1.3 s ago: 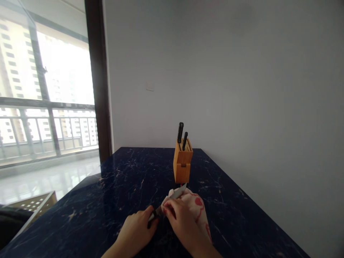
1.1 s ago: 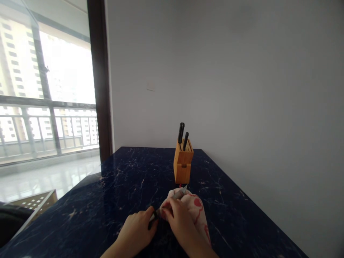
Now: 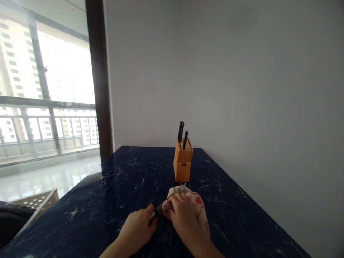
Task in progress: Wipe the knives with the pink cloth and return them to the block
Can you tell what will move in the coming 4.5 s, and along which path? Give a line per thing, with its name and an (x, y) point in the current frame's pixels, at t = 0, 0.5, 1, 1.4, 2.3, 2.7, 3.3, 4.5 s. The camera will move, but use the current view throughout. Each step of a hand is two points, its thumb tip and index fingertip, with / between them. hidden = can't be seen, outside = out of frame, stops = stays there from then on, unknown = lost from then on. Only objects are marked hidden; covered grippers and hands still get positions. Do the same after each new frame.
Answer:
pink patterned cloth: (196, 209) (197, 210) (195, 209) (194, 210) (196, 209) (195, 209) (198, 209) (204, 208)
left hand: (154, 217)/(154, 215) (155, 214)/(154, 213) (154, 216)/(154, 215) (155, 214)/(154, 215) (155, 215)/(154, 214) (155, 216)/(155, 212) (158, 216)/(155, 216) (155, 204)/(152, 215)
right hand: (174, 207)/(168, 203) (175, 201)/(171, 200) (167, 208)/(162, 208) (165, 209)/(161, 213) (171, 205)/(166, 205) (167, 206)/(162, 206) (175, 201)/(170, 202) (191, 186)/(189, 185)

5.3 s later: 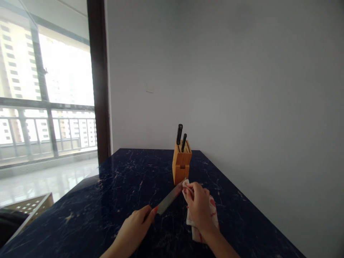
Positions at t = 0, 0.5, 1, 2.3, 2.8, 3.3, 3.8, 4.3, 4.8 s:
black-handled kitchen knife: (164, 204) (165, 204) (167, 204) (166, 207) (164, 212) (167, 207) (169, 204) (172, 205) (168, 204)
pink patterned cloth: (203, 212) (200, 211) (195, 213) (195, 214) (197, 216) (196, 215) (192, 217) stops
left hand: (155, 208)/(152, 222) (157, 219)/(158, 222) (157, 219)/(160, 222) (156, 223)/(158, 224) (157, 222)/(160, 225) (155, 219)/(157, 222) (156, 215)/(158, 221) (161, 218)/(161, 225) (160, 216)/(159, 222)
right hand: (189, 188)/(187, 188) (175, 204)/(171, 206) (167, 214)/(163, 216) (168, 213)/(164, 214) (172, 209)/(168, 208) (173, 210)/(167, 210) (186, 189)/(184, 187) (199, 182)/(197, 180) (190, 186)/(189, 183)

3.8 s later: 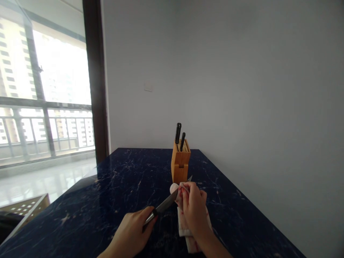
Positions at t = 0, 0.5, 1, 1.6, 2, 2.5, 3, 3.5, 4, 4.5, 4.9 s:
pink patterned cloth: (190, 216) (192, 217) (190, 218) (197, 213) (196, 213) (195, 214) (190, 219) (192, 219) (200, 213) (196, 215) (193, 214)
right hand: (185, 188)/(183, 187) (198, 181)/(196, 179) (188, 185)/(188, 183) (166, 210)/(163, 211) (167, 209)/(163, 210) (166, 211)/(163, 212) (188, 188)/(185, 190) (192, 186)/(190, 188) (175, 204)/(173, 207) (168, 209)/(165, 211) (164, 211)/(161, 213)

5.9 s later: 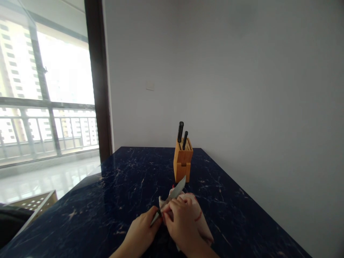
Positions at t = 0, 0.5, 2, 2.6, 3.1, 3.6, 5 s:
pink patterned cloth: (196, 212) (196, 213) (196, 213) (196, 214) (196, 213) (196, 213) (204, 214)
right hand: (167, 212)/(165, 213) (167, 210)/(164, 213) (169, 212)/(165, 213) (169, 212)/(166, 214) (169, 210)/(165, 212) (170, 212)/(165, 214) (183, 194)/(180, 196)

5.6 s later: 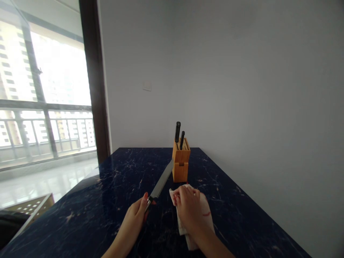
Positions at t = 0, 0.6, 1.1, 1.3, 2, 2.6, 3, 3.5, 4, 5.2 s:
black-handled kitchen knife: (157, 189) (155, 185) (164, 196) (167, 200) (166, 206) (167, 206) (166, 206) (167, 202) (166, 202) (167, 205)
pink patterned cloth: (202, 212) (201, 210) (199, 211) (198, 212) (198, 211) (197, 211) (192, 213) stops
left hand: (150, 196)/(153, 205) (153, 198)/(149, 202) (158, 210)/(160, 213) (160, 214)/(163, 217) (161, 216)/(164, 219) stops
right hand: (180, 195)/(176, 198) (177, 193)/(175, 197) (173, 199)/(169, 202) (171, 200)/(169, 203) (172, 200)/(169, 201) (174, 201)/(169, 201) (176, 200)/(171, 201) (176, 202)/(173, 202) (174, 205)/(170, 205) (170, 203)/(165, 201)

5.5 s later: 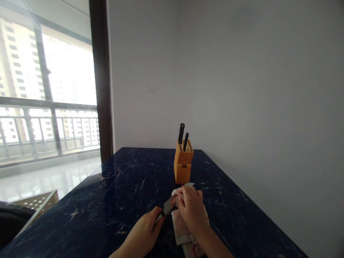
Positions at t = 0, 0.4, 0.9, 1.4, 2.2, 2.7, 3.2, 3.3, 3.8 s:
pink patterned cloth: (190, 219) (193, 219) (194, 218) (194, 217) (194, 217) (193, 217) (192, 219) (197, 218) (198, 217)
right hand: (181, 196)/(177, 194) (194, 188)/(190, 186) (195, 185)/(193, 184) (197, 184)/(197, 184) (196, 183)/(195, 182) (190, 189)/(187, 187) (185, 195)/(181, 193) (180, 200)/(177, 198) (173, 206)/(169, 205)

